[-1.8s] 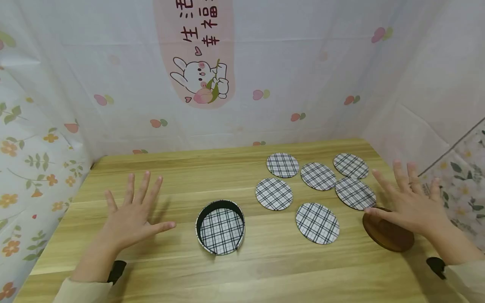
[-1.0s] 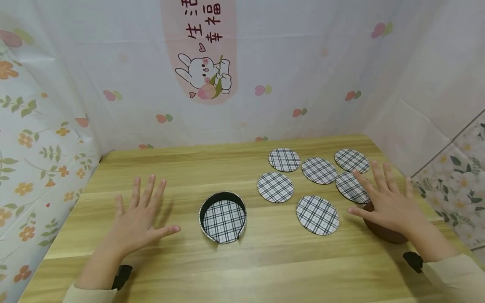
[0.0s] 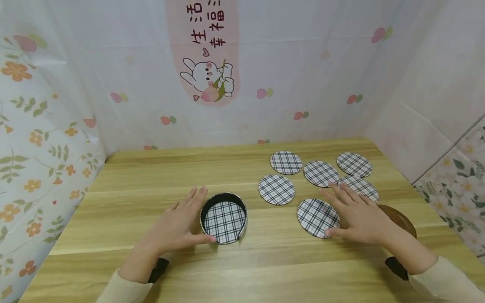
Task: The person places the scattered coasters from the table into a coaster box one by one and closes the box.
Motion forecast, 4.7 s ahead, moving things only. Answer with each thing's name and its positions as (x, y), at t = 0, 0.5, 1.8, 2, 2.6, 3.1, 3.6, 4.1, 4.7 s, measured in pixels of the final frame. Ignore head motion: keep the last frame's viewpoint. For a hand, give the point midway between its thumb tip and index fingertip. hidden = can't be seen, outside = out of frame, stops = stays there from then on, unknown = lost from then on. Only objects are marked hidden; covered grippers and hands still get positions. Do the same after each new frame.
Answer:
round black-and-white plaid coaster: (318, 218) (318, 218) (309, 220) (304, 218) (283, 210) (260, 202) (233, 209) (221, 217) (222, 223)
right hand: (325, 211) (313, 221) (306, 225) (301, 223) (280, 214) (258, 208) (233, 216) (220, 224) (223, 220)

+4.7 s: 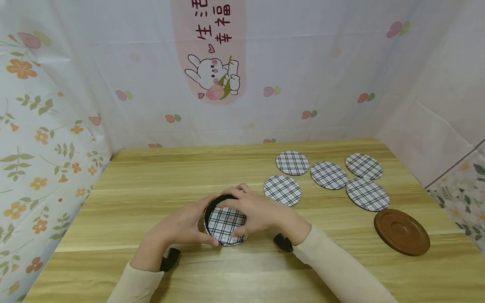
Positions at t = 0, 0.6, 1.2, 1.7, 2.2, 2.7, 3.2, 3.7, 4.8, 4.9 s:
round black-and-white plaid coaster: (282, 190) (282, 190) (282, 190) (282, 192) (281, 192) (280, 193) (279, 194) (280, 196) (257, 204) (253, 205)
right hand: (227, 221) (254, 201) (276, 193) (278, 196) (279, 196) (279, 196) (278, 199) (277, 200) (256, 211) (252, 212)

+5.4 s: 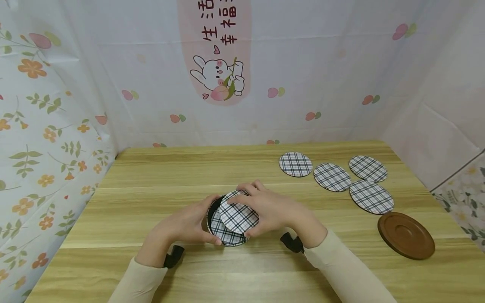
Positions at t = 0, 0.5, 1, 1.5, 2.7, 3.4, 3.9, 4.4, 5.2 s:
round black-and-white plaid coaster: (239, 212) (230, 217) stops
right hand: (239, 219) (229, 226) (227, 227) (240, 213) (284, 177) (294, 167) (296, 166) (294, 167) (294, 173)

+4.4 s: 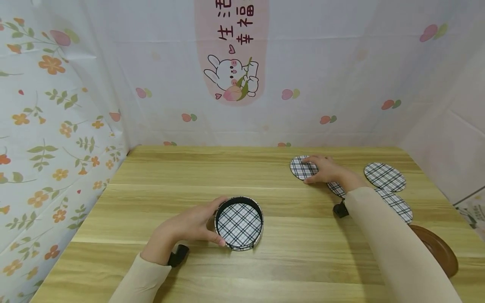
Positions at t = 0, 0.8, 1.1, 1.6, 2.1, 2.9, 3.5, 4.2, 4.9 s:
round black-and-white plaid coaster: (306, 168) (307, 174) (305, 176) (299, 181) (286, 186) (268, 197) (250, 212) (238, 221) (239, 224)
right hand: (306, 171) (306, 177) (304, 180) (298, 185) (287, 192) (270, 205) (252, 221) (241, 231) (241, 230)

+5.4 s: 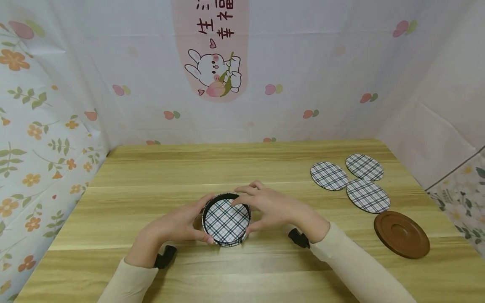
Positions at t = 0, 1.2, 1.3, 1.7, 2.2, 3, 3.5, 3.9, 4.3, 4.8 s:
round black-and-white plaid coaster: (329, 176) (329, 176) (329, 176) (329, 176) (329, 176) (327, 175) (325, 176) (325, 179) (321, 182) (315, 183)
right hand: (241, 220) (298, 192) (302, 189) (313, 182) (318, 177) (323, 178) (322, 179) (321, 181) (319, 184) (311, 185)

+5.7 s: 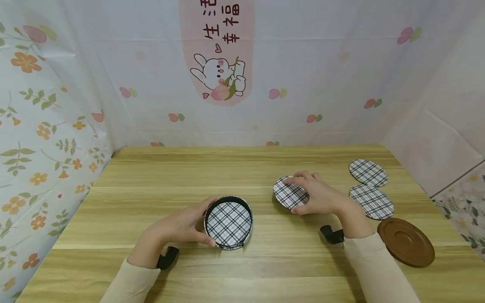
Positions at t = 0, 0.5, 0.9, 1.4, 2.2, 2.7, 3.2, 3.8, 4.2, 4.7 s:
round black-and-white plaid coaster: (293, 193) (276, 196) (264, 200) (244, 209) (227, 221) stops
right hand: (290, 197) (275, 201) (263, 206) (244, 216) (227, 229) (226, 230) (237, 221) (277, 207) (309, 202) (340, 200)

